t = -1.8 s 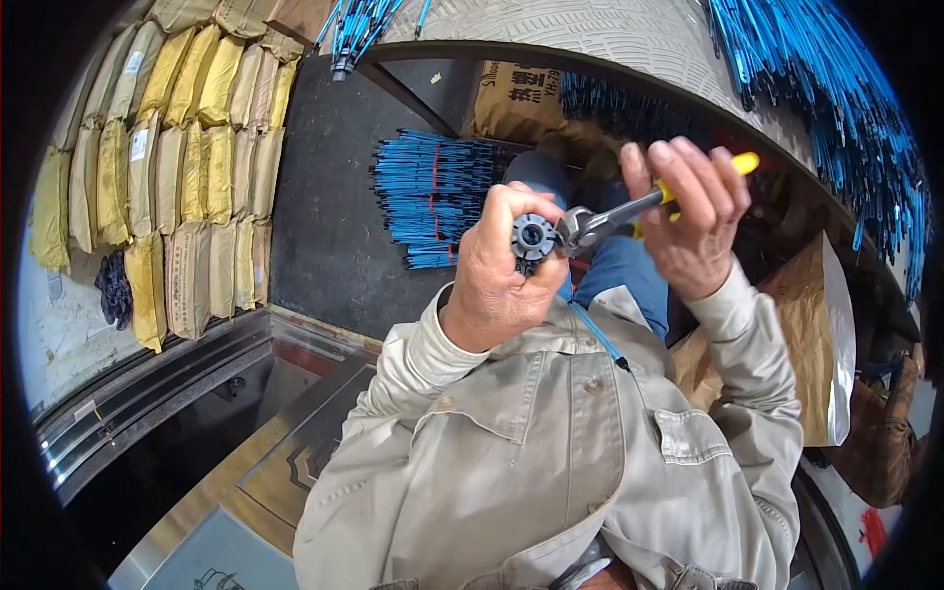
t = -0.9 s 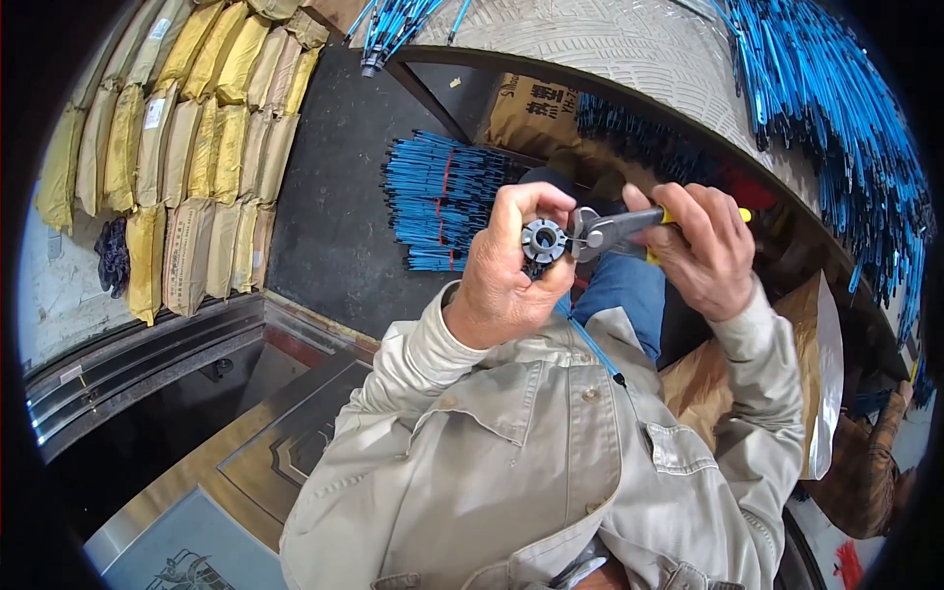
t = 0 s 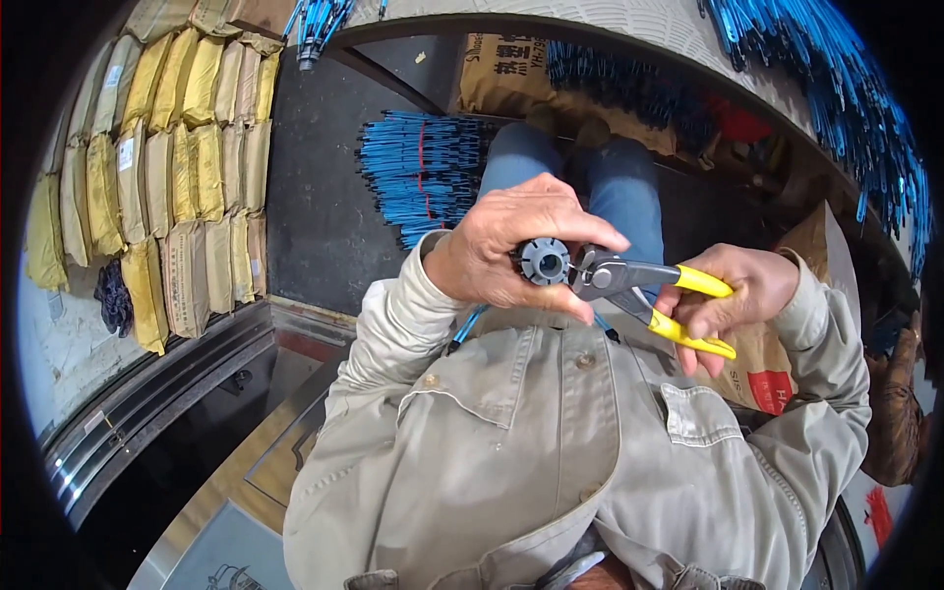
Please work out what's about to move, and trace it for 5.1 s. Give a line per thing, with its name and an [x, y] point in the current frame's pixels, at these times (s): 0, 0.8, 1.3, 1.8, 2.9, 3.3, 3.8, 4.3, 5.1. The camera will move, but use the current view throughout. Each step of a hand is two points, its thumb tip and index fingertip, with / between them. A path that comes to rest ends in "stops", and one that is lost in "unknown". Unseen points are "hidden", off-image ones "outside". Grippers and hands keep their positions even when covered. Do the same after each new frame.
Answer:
yellow-handled cutting pliers: [652, 295] [633, 246] [637, 223] [650, 236] [598, 176] [588, 192] [670, 188] [667, 196] [635, 154]
blue umbrella rib assembly with gray hub: [543, 265] [533, 237] [536, 234] [535, 226] [521, 250] [510, 255] [528, 253] [522, 236] [550, 249]
left hand: [580, 337]/[605, 237] [587, 299]/[595, 210] [598, 279]/[583, 195] [594, 273]/[586, 185] [558, 348]/[548, 159] [580, 259]/[524, 153] [580, 246]/[564, 224] [579, 232]/[554, 204] [587, 258]/[576, 242]
right hand: [716, 366]/[655, 321] [675, 284]/[642, 225] [656, 238]/[663, 202] [680, 276]/[698, 238] [553, 232]/[555, 209] [533, 244]/[537, 227] [593, 249]/[596, 213] [567, 244]/[578, 225] [614, 238]/[613, 214]

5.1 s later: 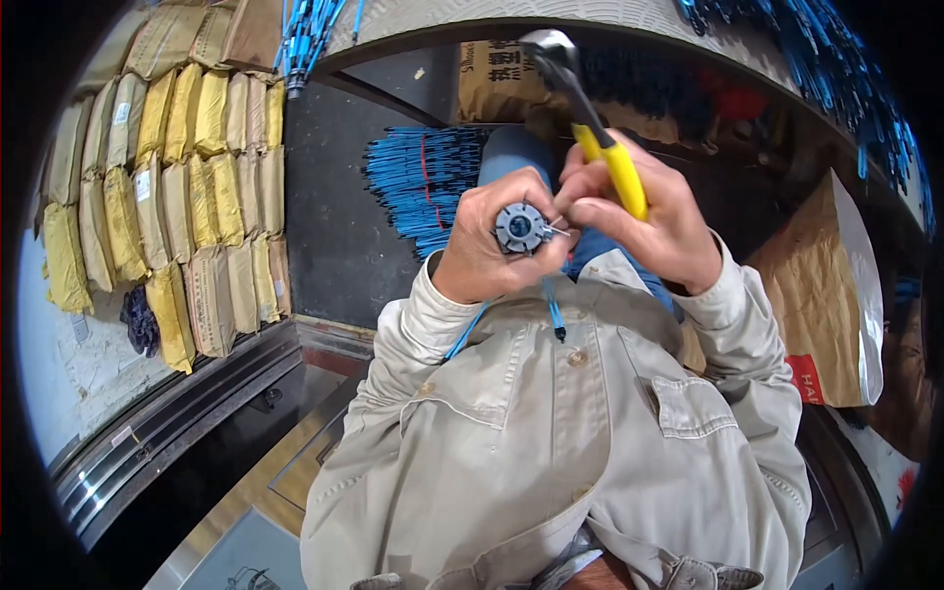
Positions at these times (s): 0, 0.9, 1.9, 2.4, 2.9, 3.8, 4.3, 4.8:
yellow-handled cutting pliers: [593, 130] [613, 187] [645, 243] [644, 232] [634, 198] [599, 266] [565, 258] [607, 217]
blue umbrella rib assembly with gray hub: [524, 236] [485, 217] [507, 234] [507, 226] [506, 224] [511, 210] [481, 196] [479, 213]
left hand: [566, 242]/[551, 226] [542, 217]/[516, 200] [559, 301]/[570, 215] [560, 290]/[566, 200] [573, 279]/[558, 189] [536, 291]/[555, 193] [502, 270]/[532, 185] [513, 279]/[516, 180]
right hand: [585, 217]/[580, 193] [628, 186]/[633, 160] [703, 274]/[634, 266] [694, 311]/[647, 240] [685, 230]/[664, 182] [648, 285]/[660, 333] [625, 276]/[610, 314] [642, 259]/[635, 236]

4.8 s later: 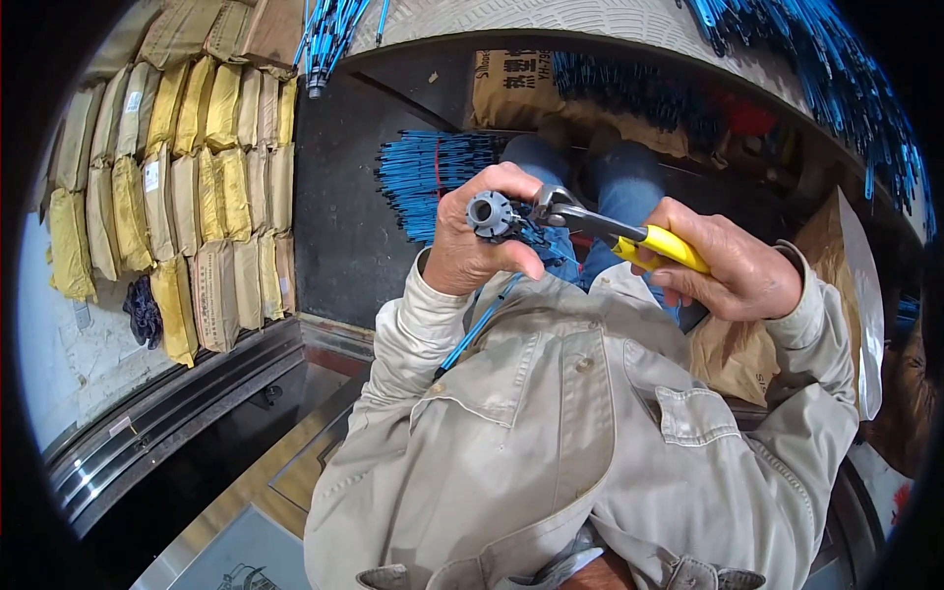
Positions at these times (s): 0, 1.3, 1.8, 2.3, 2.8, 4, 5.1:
yellow-handled cutting pliers: [631, 239] [678, 241] [664, 244] outside [631, 14] stops
blue umbrella rib assembly with gray hub: [501, 226] [530, 249] [531, 238] [424, 225] [506, 249] [531, 255] [530, 267]
left hand: [533, 292]/[538, 195] [555, 314]/[572, 218] [577, 290]/[575, 207] [256, 241]/[284, 172] [406, 195]/[443, 170] [516, 266]/[517, 228] [520, 247]/[522, 256]
right hand: [657, 277]/[651, 254] [725, 270]/[706, 244] [708, 268]/[695, 249] [617, 1]/outside [512, 251]/[478, 202] [541, 244]/[547, 225] [551, 277]/[558, 256]

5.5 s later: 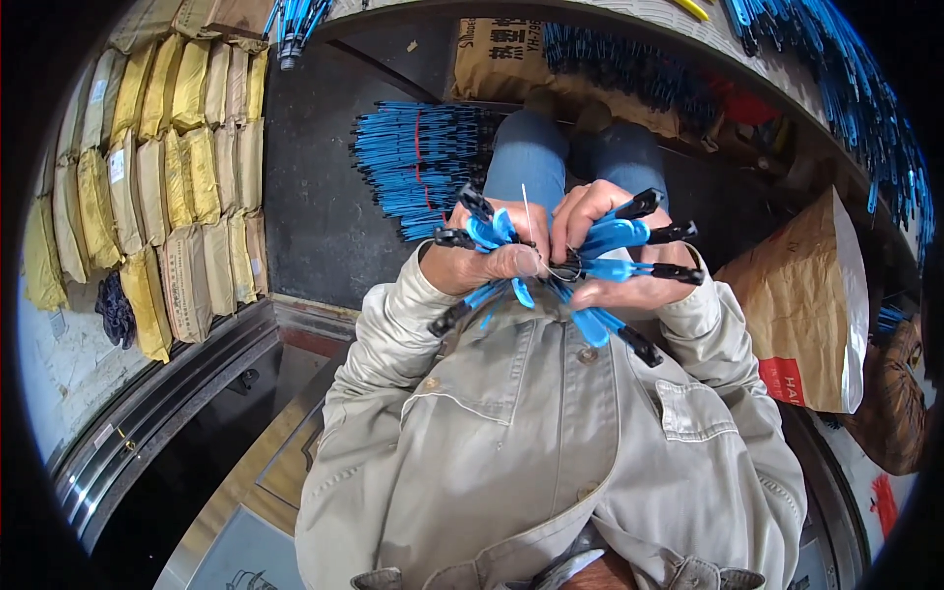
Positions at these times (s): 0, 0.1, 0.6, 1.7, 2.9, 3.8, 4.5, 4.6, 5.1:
blue umbrella rib assembly with gray hub: [549, 268] [546, 261] [534, 228] [499, 176] [513, 256] [555, 261] stops
gray plastic notched umbrella runner: hidden hidden hidden hidden [516, 42] [575, 240] [580, 240] [576, 243] [570, 242]
left hand: [542, 262]/[531, 267] [539, 261]/[528, 264] [527, 249]/[536, 221] [485, 202]/[512, 171] [510, 284]/[531, 261] [555, 266]/[568, 222] [563, 275]/[549, 240] [560, 275]/[545, 241] [558, 268]/[546, 235]
right hand: [571, 285]/[575, 245] [566, 274]/[574, 233] [558, 254]/[557, 198] unknown

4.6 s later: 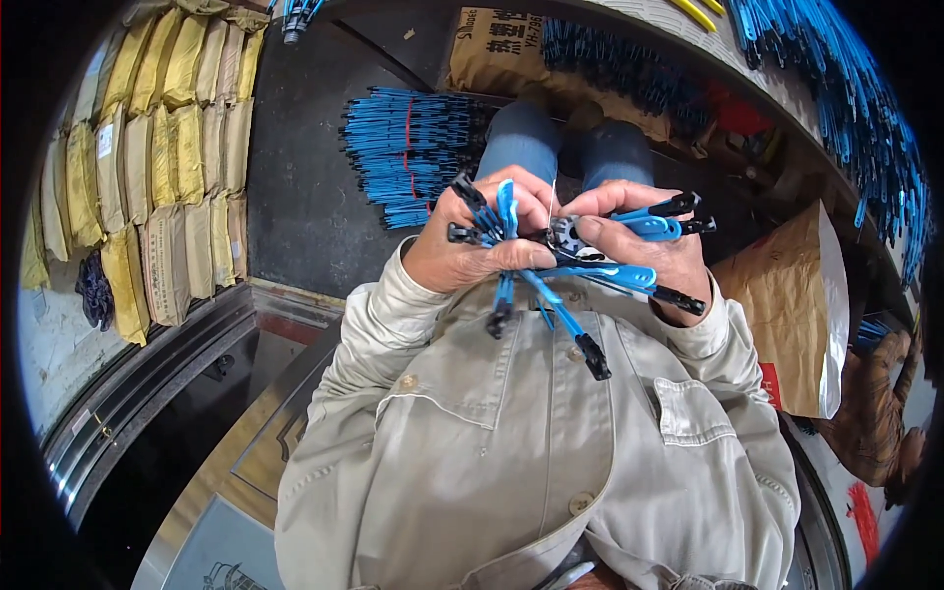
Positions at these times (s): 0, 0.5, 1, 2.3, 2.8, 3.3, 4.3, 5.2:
blue umbrella rib assembly with gray hub: [556, 257] [552, 254] [548, 260] [557, 303] [549, 297] [564, 210] [576, 207] [543, 255]
gray plastic notched umbrella runner: [571, 236] [566, 235] [557, 237] [570, 287] [560, 283] [579, 174] [584, 193] [540, 239]
left hand: [553, 267]/[540, 232] [552, 259]/[541, 227] [541, 261]/[553, 215] [531, 300]/[523, 279] [527, 286]/[523, 267] [486, 107]/[481, 95] [558, 215]/[563, 175] [541, 274]/[554, 219]
right hand: [579, 226]/[574, 218] [577, 243]/[577, 220] [562, 263]/[587, 201] [581, 325]/[581, 270] [581, 311]/[576, 259] [576, 204]/[580, 171] [572, 213]/[593, 182] [555, 284]/[548, 260]

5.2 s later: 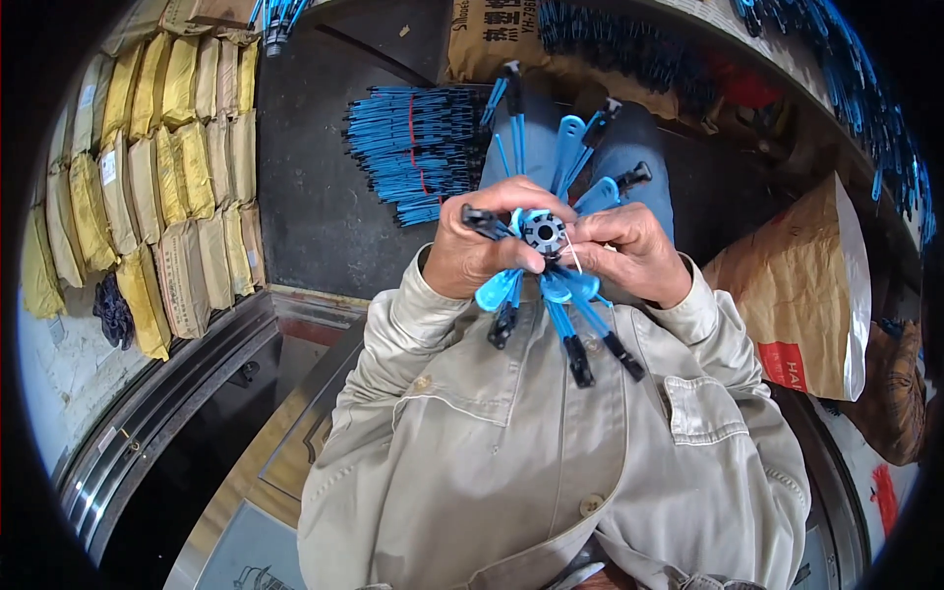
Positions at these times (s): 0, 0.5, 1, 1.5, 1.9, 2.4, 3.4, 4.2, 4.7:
yellow-handled cutting pliers: hidden hidden hidden outside outside [648, 251] [656, 239] [654, 226] [634, 196]
blue umbrella rib assembly with gray hub: [549, 248] [542, 265] [545, 252] [563, 230] [534, 247] [512, 255] [549, 291] [545, 303] [530, 269]
gray plastic notched umbrella runner: [544, 232] [537, 254] [540, 244] [556, 226] [529, 243] [502, 246] [547, 287] [547, 301] [523, 269]
left hand: [547, 268]/[557, 210] [570, 287]/[557, 233] [581, 266]/[559, 219] [584, 235]/[575, 207] [570, 260]/[570, 226] [551, 280]/[555, 236] [575, 320]/[595, 244] [567, 326]/[563, 293] [557, 275]/[561, 243]
right hand: [564, 277]/[555, 252] [548, 269]/[567, 258] [555, 250]/[565, 240] outside outside [647, 305]/[655, 282] [705, 242]/[675, 202] [691, 196]/[670, 173] [662, 175]/[628, 154]

